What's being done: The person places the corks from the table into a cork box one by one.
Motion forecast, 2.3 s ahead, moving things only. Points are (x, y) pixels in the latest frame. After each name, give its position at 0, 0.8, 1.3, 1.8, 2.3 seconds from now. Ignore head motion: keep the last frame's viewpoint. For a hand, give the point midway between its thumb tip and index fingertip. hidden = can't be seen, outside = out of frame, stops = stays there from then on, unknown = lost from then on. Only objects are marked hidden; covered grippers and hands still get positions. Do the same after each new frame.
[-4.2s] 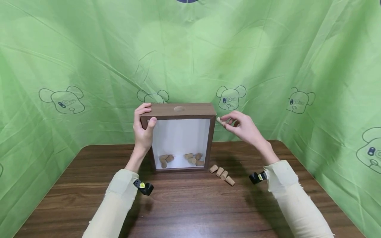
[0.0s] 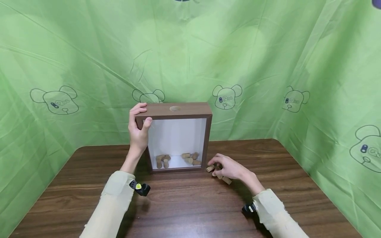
tan cork: (210, 169) (212, 172) (210, 173) (212, 160) (210, 119)
right hand: (210, 171) (213, 171) (211, 171) (215, 159) (215, 120)

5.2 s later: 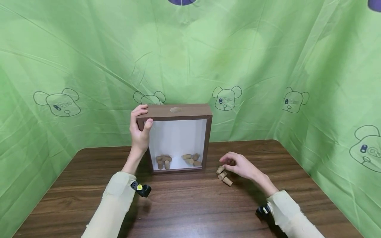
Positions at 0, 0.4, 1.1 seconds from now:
tan cork: (220, 170) (220, 169) (221, 158)
right hand: (222, 165) (221, 167) (224, 158)

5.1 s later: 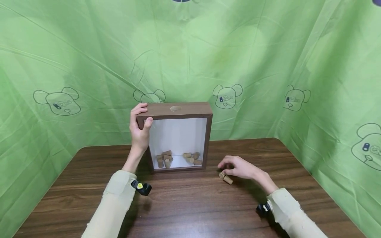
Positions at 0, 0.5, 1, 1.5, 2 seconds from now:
tan cork: (222, 175) (222, 174) (222, 156) (211, 123) (182, 100)
right hand: (220, 171) (222, 174) (221, 156) (214, 124) (181, 101)

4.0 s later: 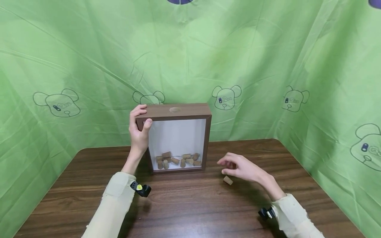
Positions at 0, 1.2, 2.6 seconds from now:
tan cork: (228, 180) (210, 140) (180, 156)
right hand: (220, 170) (208, 145) (189, 108)

